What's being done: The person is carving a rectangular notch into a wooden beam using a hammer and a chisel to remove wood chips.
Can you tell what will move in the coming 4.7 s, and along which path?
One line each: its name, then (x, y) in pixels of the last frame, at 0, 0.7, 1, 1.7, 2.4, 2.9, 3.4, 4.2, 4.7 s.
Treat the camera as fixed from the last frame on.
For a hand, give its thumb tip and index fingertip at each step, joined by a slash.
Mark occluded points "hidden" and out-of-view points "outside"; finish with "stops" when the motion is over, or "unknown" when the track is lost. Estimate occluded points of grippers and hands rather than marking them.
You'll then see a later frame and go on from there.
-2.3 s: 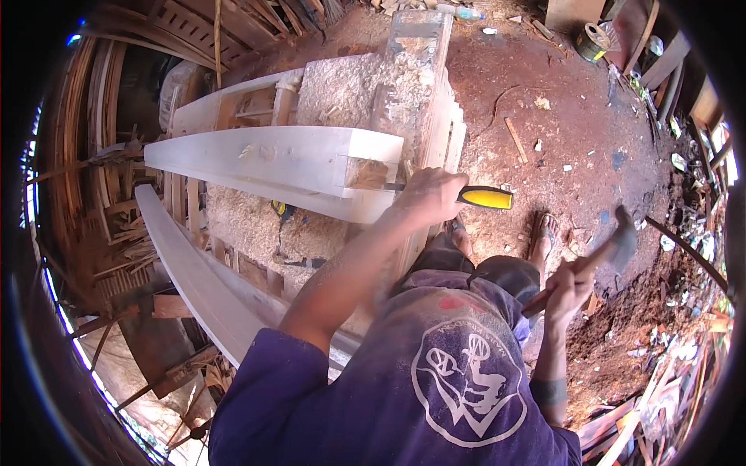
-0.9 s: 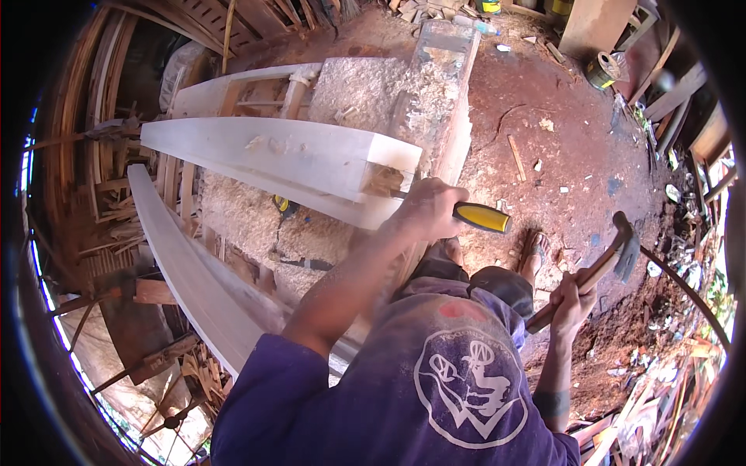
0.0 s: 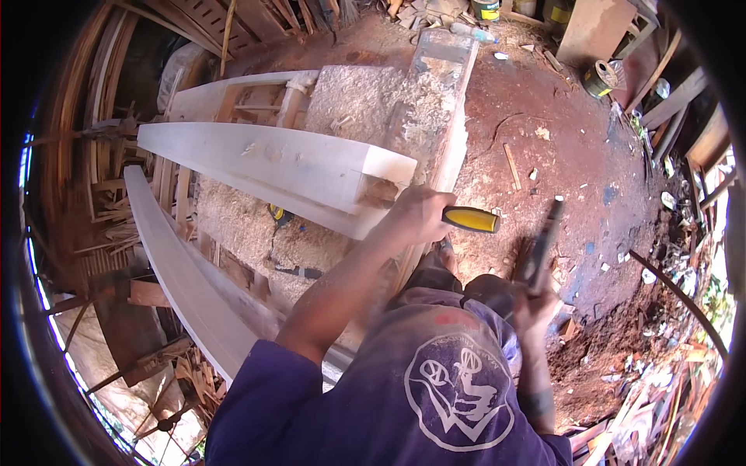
yellow and black handled chisel: (450, 216) (450, 214) (450, 218) (242, 143) (480, 289) (447, 244) (456, 244) (471, 208) (470, 214)
claw hammer with wooden handle: (541, 252) (503, 259) (546, 289) (587, 285) (584, 287) (577, 288) (567, 292) (581, 287) (629, 320)
left hand: (447, 219)/(446, 210) (445, 219)/(441, 209) (443, 224)/(441, 213) (262, 115)/(262, 140) (484, 297)/(477, 287) (448, 244)/(443, 239) (456, 246)/(450, 241) (467, 219)/(473, 204) (467, 224)/(474, 206)
right hand: (522, 284)/(525, 275) (502, 279)/(507, 277) (515, 285)/(515, 287) (566, 284)/(569, 291) (560, 290)/(565, 297) (555, 290)/(558, 299) (544, 295)/(550, 305) (555, 293)/(556, 301) (607, 304)/(598, 310)

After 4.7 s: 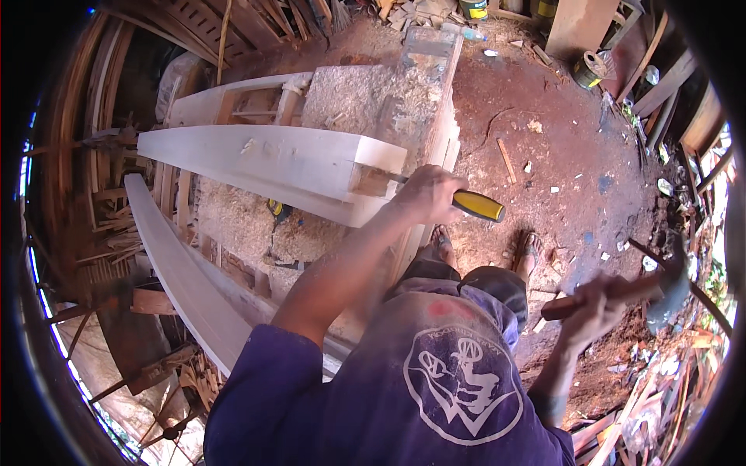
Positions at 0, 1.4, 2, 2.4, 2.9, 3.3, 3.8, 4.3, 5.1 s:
yellow and black handled chisel: (459, 199) (459, 192) (430, 179) (439, 193) (430, 207) (409, 202) (326, 164) (311, 161) (327, 153)
claw hammer with wooden handle: (627, 291) (562, 286) (580, 262) (563, 244) (582, 259) (588, 265) (556, 207) (540, 182) (343, 131)
left hand: (457, 209)/(463, 191) (456, 197)/(459, 186) (443, 185)/(438, 178) (446, 192)/(439, 188) (437, 209)/(432, 207) (420, 204)/(420, 201) (338, 154)/(337, 158) (322, 134)/(326, 151) (341, 124)/(345, 141)
right hand: (603, 276)/(595, 284) (604, 285)/(601, 287) (550, 271)/(550, 283) (538, 262)/(539, 262) (553, 263)/(556, 271) (566, 264)/(571, 270) (534, 223)/(544, 229) (522, 200)/(537, 200) (382, 114)/(369, 103)

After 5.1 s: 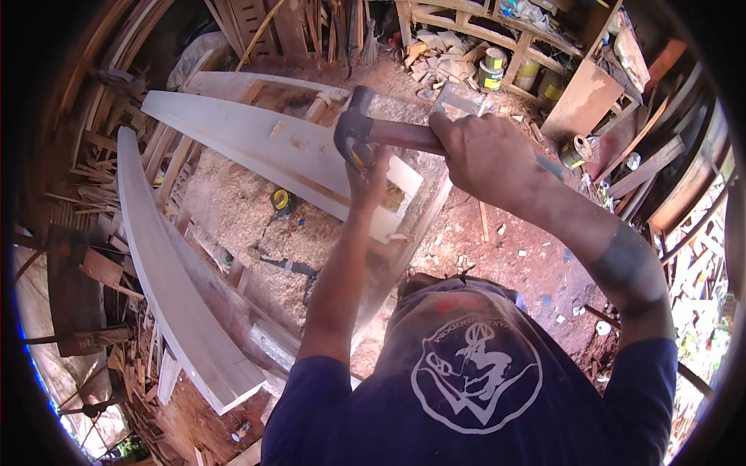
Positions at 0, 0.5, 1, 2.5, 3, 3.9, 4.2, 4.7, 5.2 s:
yellow and black handled chisel: (362, 161) (365, 155) (360, 164) (369, 182) (369, 178) (373, 131) (374, 160) (360, 159) (365, 157)
claw hammer with wooden handle: (422, 137) (391, 48) (450, 116) (430, 164) (445, 165) (533, 176) (532, 191) (509, 197) (480, 163)
left hand: (384, 140)/(382, 155) (384, 142)/(382, 159) (380, 151)/(379, 166) (386, 174)/(382, 166) (390, 175)/(384, 176) (394, 129)/(379, 141) (397, 161)/(389, 167) (386, 147)/(373, 164) (392, 147)/(380, 163)
right hand: (456, 135)/(449, 124) (444, 92)/(438, 59) (478, 141)/(475, 127) (464, 172)/(457, 152) (476, 179)/(470, 166) (531, 200)/(540, 197) (529, 215)/(539, 214) (510, 225)/(519, 222) (496, 182)/(501, 178)

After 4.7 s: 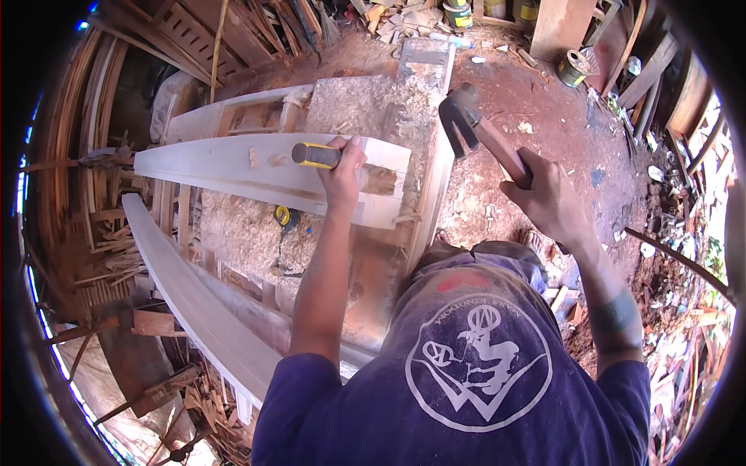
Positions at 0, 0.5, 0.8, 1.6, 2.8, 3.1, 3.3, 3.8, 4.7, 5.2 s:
yellow and black handled chisel: (333, 160) (339, 155) (343, 152) (344, 161) (363, 120) (367, 111) (380, 94) (343, 145) (354, 142) (351, 136)
claw hammer with wooden handle: (504, 151) (449, 131) (285, 26) (383, 80) (348, 144) (368, 73) (352, 156) (490, 121) (354, 49) (446, 92)
left hand: (355, 138)/(348, 159) (362, 134)/(357, 155) (363, 135)/(357, 157) (366, 142)/(358, 159) (363, 133)/(363, 146) (393, 116)/(387, 126) (390, 125)/(387, 135) (370, 131)/(361, 150) (379, 135)/(371, 147) (376, 125)/(365, 142)
right hand: (513, 185)/(523, 177) (475, 148)/(480, 140) (369, 91)/(362, 53) (432, 107)/(423, 92) (356, 153)/(349, 140) (403, 64)/(390, 61) (420, 108)/(405, 100) (532, 133)/(529, 123) (430, 77)/(412, 61) (489, 120)/(477, 107)

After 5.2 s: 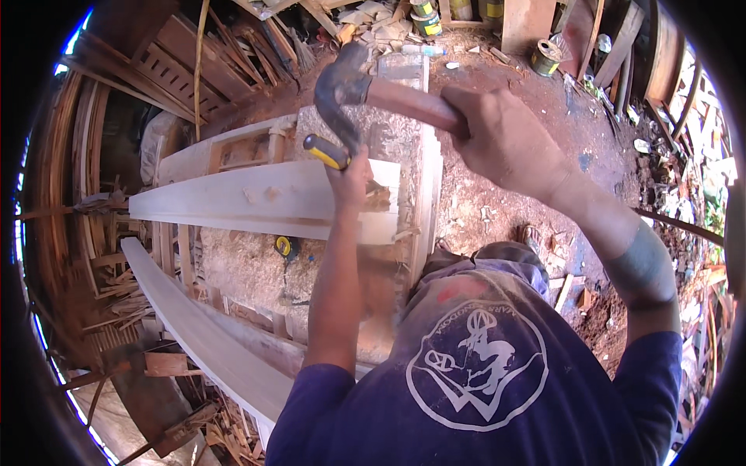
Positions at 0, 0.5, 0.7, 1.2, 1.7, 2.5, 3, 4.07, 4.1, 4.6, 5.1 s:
yellow and black handled chisel: (340, 161) (342, 164) (344, 154) (363, 130) (351, 163) (348, 175) (341, 140) (317, 196) (322, 196) (307, 192) (301, 207)
claw hammer with wooden handle: (425, 107) (355, 177) (406, 137) (393, 89) (486, 125) (368, 140) (391, 154) (589, 201) (589, 199) (589, 181) (592, 191)
left hand: (363, 146)/(355, 164) (366, 145)/(363, 160) (370, 143)/(366, 158) (389, 139)/(382, 149) (371, 147)/(368, 163) (370, 152)/(370, 168) (374, 144)/(373, 162) (327, 167)/(331, 185) (330, 167)/(335, 184) (313, 168)/(324, 189) (306, 180)/(317, 198)
right hand: (470, 128)/(457, 117) (414, 129)/(402, 107) (414, 108)/(394, 94) (430, 75)/(421, 67) (517, 132)/(515, 123) (427, 129)/(415, 112) (438, 142)/(424, 122) (589, 224)/(595, 225) (589, 222)/(596, 223) (588, 205)/(596, 207) (590, 211)/(600, 215)

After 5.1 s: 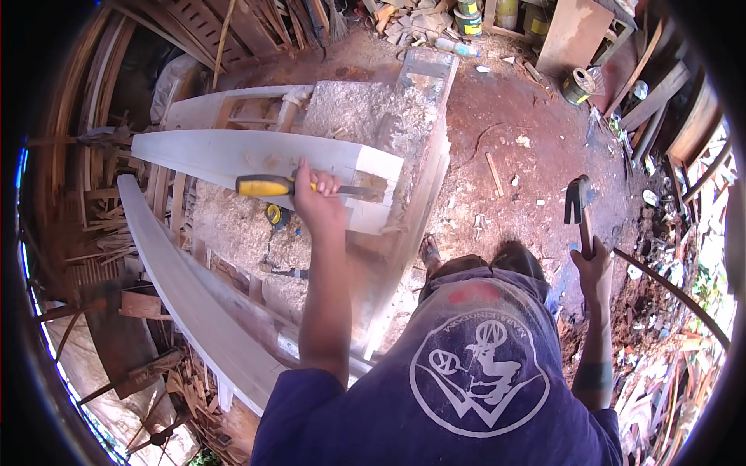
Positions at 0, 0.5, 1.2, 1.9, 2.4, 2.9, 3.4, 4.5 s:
yellow and black handled chisel: (293, 186) (304, 193) (283, 250) (344, 231) (375, 204) (344, 306) (346, 339) (261, 234)
claw hammer with wooden handle: (585, 231) (586, 224) (395, 106) (383, 107) stops
pale wooden beam with notched end: (270, 165) (270, 165) (270, 165) (267, 167) (234, 161) (222, 195) (234, 216) (249, 191)
left hand: (302, 160)/(310, 180) (314, 170)/(322, 191) (298, 235)/(302, 245) (356, 229)/(362, 236) (377, 205)/(357, 191) (351, 298)/(353, 293) (351, 327)/(354, 322) (273, 213)/(271, 236)
right hand: (578, 249)/(587, 255) (576, 246)/(587, 251) (416, 122)/(420, 107) (333, 155)/(342, 166) (304, 121)/(331, 114) (329, 198)/(320, 157) (333, 230)/(309, 188) (398, 188)/(389, 218)

